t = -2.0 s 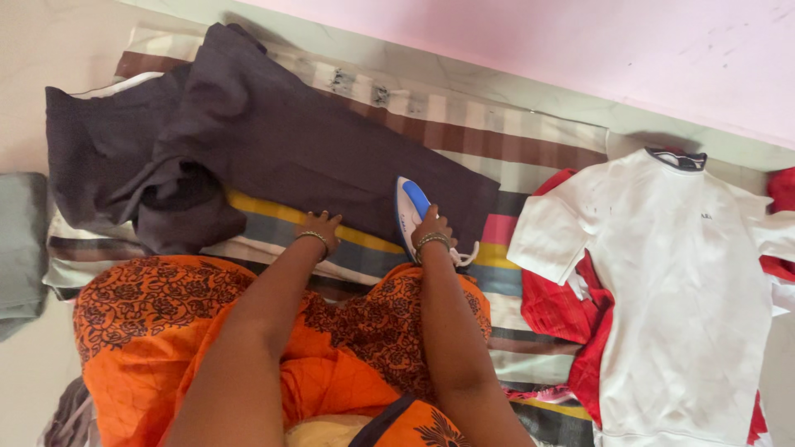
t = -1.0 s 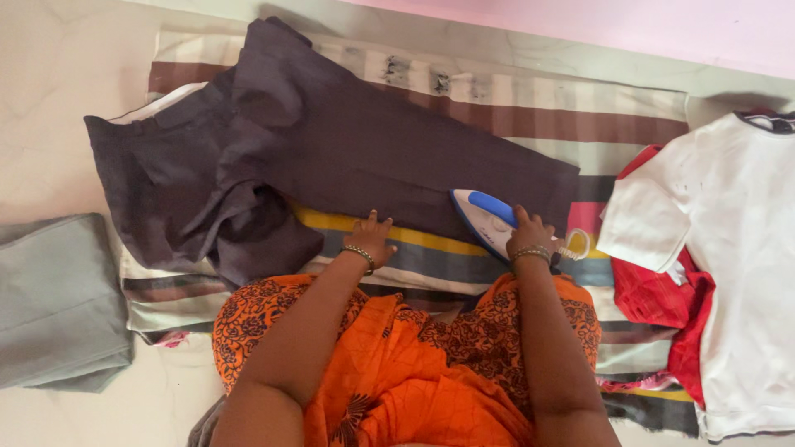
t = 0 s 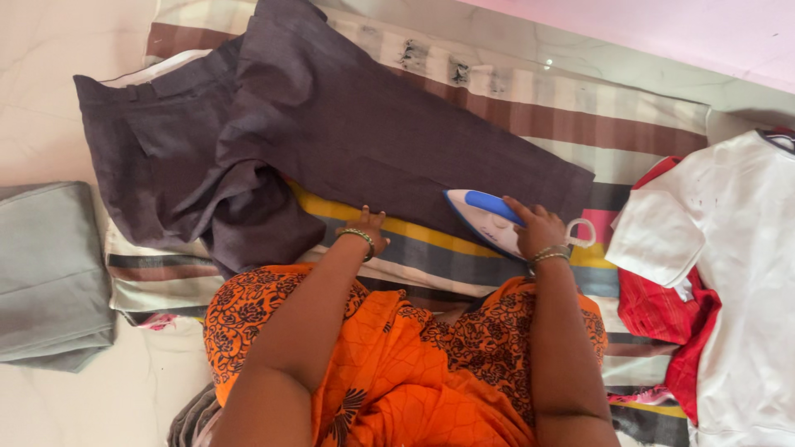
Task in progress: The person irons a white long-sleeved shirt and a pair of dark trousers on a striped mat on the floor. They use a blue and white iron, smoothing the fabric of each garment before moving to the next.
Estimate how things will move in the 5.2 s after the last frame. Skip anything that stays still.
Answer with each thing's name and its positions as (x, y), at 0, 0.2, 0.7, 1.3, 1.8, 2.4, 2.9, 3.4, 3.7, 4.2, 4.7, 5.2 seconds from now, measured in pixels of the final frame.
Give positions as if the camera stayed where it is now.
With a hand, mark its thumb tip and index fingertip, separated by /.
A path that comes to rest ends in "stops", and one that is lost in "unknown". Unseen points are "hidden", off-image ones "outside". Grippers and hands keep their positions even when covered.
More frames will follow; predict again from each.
blue and white iron: (491, 219) (497, 219) (437, 192) (492, 208) (462, 195) (437, 192) (513, 196) (459, 189) (438, 190) (506, 190) (517, 188) (447, 179)
right hand: (514, 227)/(506, 200) (520, 227)/(516, 198) (457, 198)/(444, 179) (517, 217)/(508, 188) (491, 205)/(474, 185) (455, 205)/(446, 176) (519, 207)/(533, 176) (468, 204)/(469, 174) (455, 215)/(444, 180) (511, 205)/(522, 172) (520, 204)/(535, 171) (448, 212)/(452, 170)

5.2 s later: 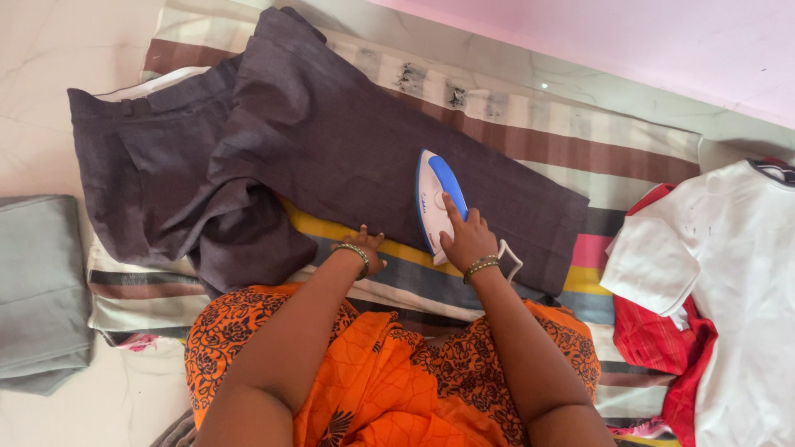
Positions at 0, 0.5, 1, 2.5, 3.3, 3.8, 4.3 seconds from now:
blue and white iron: (440, 202) (485, 210) (517, 220) (498, 214) (411, 221) (428, 217) (492, 213)
right hand: (441, 235)/(445, 194) (494, 226)/(501, 190) (520, 234)/(542, 199) (502, 229)/(518, 195) (427, 241)/(416, 208) (444, 230)/(438, 200) (496, 227)/(511, 193)

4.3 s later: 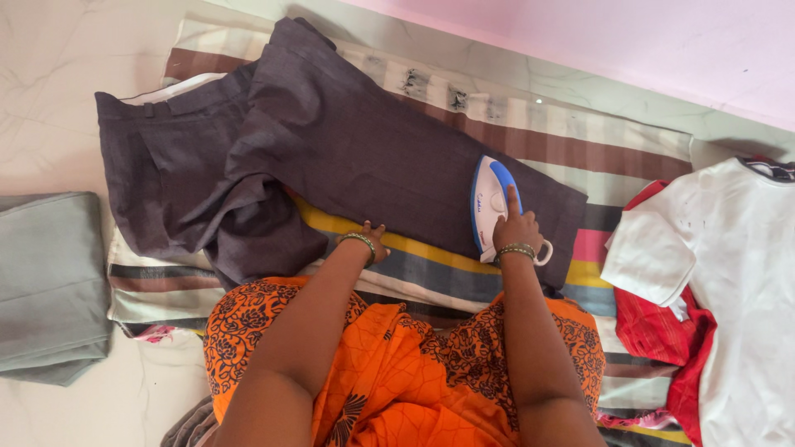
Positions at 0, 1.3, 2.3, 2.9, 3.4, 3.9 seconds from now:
blue and white iron: (494, 205) (440, 205) (436, 209) (435, 203) (491, 211) (465, 207)
right hand: (499, 218)/(513, 185) (449, 217)/(449, 189) (446, 222)/(446, 195) (449, 216)/(444, 188) (495, 222)/(510, 192) (469, 222)/(479, 191)

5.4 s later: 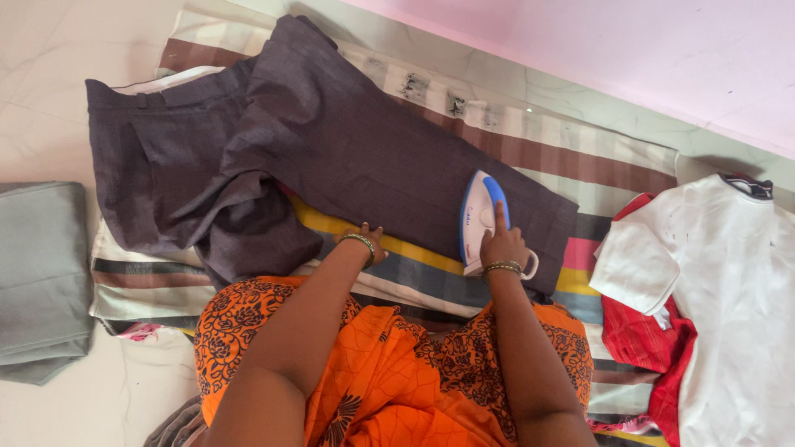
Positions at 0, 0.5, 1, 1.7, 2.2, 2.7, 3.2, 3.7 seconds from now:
blue and white iron: (483, 219) (434, 206) (462, 197) (479, 219) (440, 206) (456, 199) (496, 212) (457, 211)
right hand: (487, 231)/(502, 201) (446, 222)/(444, 191) (470, 212)/(475, 180) (484, 233)/(498, 204) (449, 218)/(453, 192) (463, 208)/(469, 183) (499, 220)/(516, 196) (462, 225)/(471, 196)

